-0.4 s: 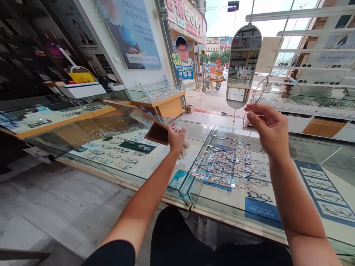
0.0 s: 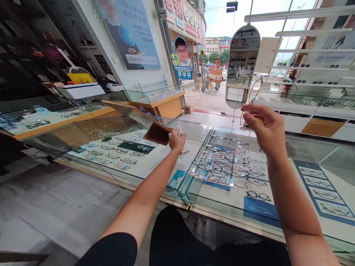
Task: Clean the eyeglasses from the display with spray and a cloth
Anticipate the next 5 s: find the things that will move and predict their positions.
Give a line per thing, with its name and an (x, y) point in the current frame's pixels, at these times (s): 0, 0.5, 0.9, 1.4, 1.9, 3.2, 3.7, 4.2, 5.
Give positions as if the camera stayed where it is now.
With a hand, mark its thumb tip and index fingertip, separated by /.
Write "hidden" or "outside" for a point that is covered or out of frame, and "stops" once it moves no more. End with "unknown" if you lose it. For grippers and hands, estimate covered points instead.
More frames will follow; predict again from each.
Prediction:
thin metal-rimmed eyeglasses: (252, 102) (251, 105) (247, 115) (236, 120) (230, 119) (249, 118) stops
beige cleaning cloth: (182, 150) (197, 129) (218, 137) (218, 137) (215, 133) (203, 136) (197, 144) (196, 144) (192, 141)
small white spray bottle: (179, 132) (193, 109) (226, 101) (218, 105) hidden (206, 106) (198, 122) (200, 126) (200, 126)
left hand: (185, 133)/(178, 130) (197, 111)/(197, 114) (224, 114)/(221, 112) (210, 91)/(218, 120) (223, 102)/(219, 124) (206, 113)/(205, 110) (200, 126)/(198, 124) (197, 127)/(193, 125) (192, 125)/(190, 123)
right hand: (243, 114)/(242, 108) (246, 112)/(243, 113) (243, 113)/(242, 117) (234, 118)/(233, 123) (229, 121)/(227, 127) (249, 107)/(248, 110) stops

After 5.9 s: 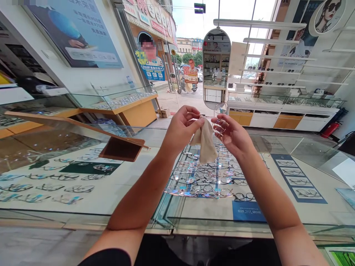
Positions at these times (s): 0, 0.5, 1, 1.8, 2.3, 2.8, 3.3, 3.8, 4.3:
thin metal-rimmed eyeglasses: (221, 123) (220, 124) (219, 124) (216, 124) (216, 121) (218, 117) (219, 115) (219, 112) (215, 110)
beige cleaning cloth: (206, 143) (211, 142) (206, 146) (206, 142) (209, 142) (214, 140) (215, 136) (216, 130) (210, 129)
left hand: (203, 120)/(196, 114) (217, 131)/(212, 126) (208, 124)/(200, 118) (205, 120)/(197, 115) (219, 130)/(207, 120) (218, 128)/(212, 124) (219, 124)/(218, 129) (223, 132)/(224, 126) (220, 123)/(219, 123)
right hand: (221, 113)/(220, 117) (221, 114)/(220, 118) (221, 116)/(219, 119) (214, 120)/(213, 125) (213, 119)/(215, 123) (217, 117)/(218, 121) (218, 115)/(218, 119) (220, 112)/(218, 118) (215, 116)/(207, 118)

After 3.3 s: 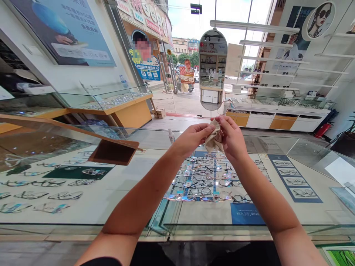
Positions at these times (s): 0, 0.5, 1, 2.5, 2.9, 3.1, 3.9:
thin metal-rimmed eyeglasses: (217, 117) (218, 113) (214, 112) (229, 109) (219, 112) (219, 112) (213, 111)
beige cleaning cloth: (214, 137) (214, 132) (209, 131) (222, 136) (216, 137) (216, 136) (209, 134)
left hand: (217, 126)/(216, 131) (221, 134)/(222, 128) (219, 125)/(217, 125) (215, 130)/(212, 137) (223, 134)/(222, 133) (223, 134)/(222, 132) (219, 123)/(215, 130)
right hand: (217, 116)/(217, 120) (218, 114)/(217, 119) (214, 118)/(206, 119) (233, 110)/(228, 114) (221, 115)/(215, 119) (221, 114)/(215, 119) (221, 116)/(200, 114)

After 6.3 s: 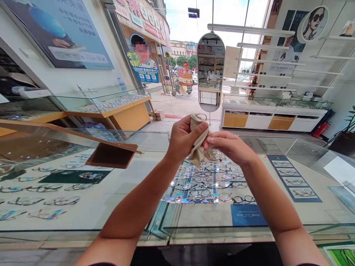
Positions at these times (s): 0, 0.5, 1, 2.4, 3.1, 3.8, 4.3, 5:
thin metal-rimmed eyeglasses: (203, 129) (203, 129) (222, 125) (210, 121) (232, 124) (219, 132) (206, 118) (206, 117)
beige cleaning cloth: (199, 140) (198, 141) (197, 123) (210, 152) (184, 149) (187, 137) (166, 127) (161, 126)
left hand: (210, 122)/(203, 128) (201, 114)/(200, 128) (186, 100)/(204, 105) (214, 123)/(220, 123) (191, 115)/(185, 133) (215, 140)/(207, 121) (203, 126)/(184, 110) (198, 125)/(188, 106)
right hand: (205, 139)/(206, 148) (201, 138)/(203, 148) (219, 121)/(213, 128) (211, 127)/(206, 122) (233, 116)/(225, 123) (222, 134)/(222, 147) (222, 129)/(226, 113) (223, 130)/(226, 112)

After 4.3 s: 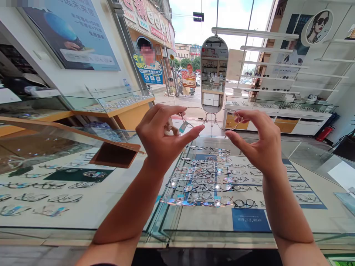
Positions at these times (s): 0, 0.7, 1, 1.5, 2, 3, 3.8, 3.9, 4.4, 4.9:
thin metal-rimmed eyeglasses: (210, 120) (210, 119) (212, 120) (216, 124) stops
beige cleaning cloth: (170, 129) (165, 127) (170, 129) (177, 132) (179, 131) (174, 127) (178, 130) (178, 130) (179, 127) (182, 127)
left hand: (206, 128)/(188, 111) (201, 127)/(192, 108) (205, 129)/(196, 112) (210, 133)/(200, 117) (212, 135)/(201, 118) (203, 129)/(193, 116) (207, 133)/(195, 121) (208, 134)/(195, 122) (205, 130)/(195, 118) (207, 132)/(198, 119)
right hand: (226, 131)/(230, 116) (227, 133)/(229, 114) (231, 132)/(231, 114) (234, 135)/(234, 118) (231, 136)/(231, 122) (227, 132)/(229, 118) stops

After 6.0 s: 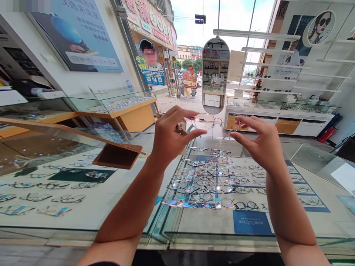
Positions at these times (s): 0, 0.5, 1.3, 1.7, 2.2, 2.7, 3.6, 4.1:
thin metal-rimmed eyeglasses: (217, 123) (218, 117) (215, 118) (213, 116) (207, 114) (210, 116) stops
left hand: (209, 131)/(198, 117) (209, 125)/(194, 107) (209, 126)/(194, 109) (209, 124)/(192, 109) (205, 123)/(181, 108) (207, 124)/(183, 109) stops
right hand: (230, 133)/(230, 121) (232, 127)/(233, 113) (229, 128)/(228, 117) (228, 127)/(228, 112) (235, 123)/(233, 110) (242, 117)/(230, 112) (239, 118)/(227, 113) (238, 118)/(229, 117)

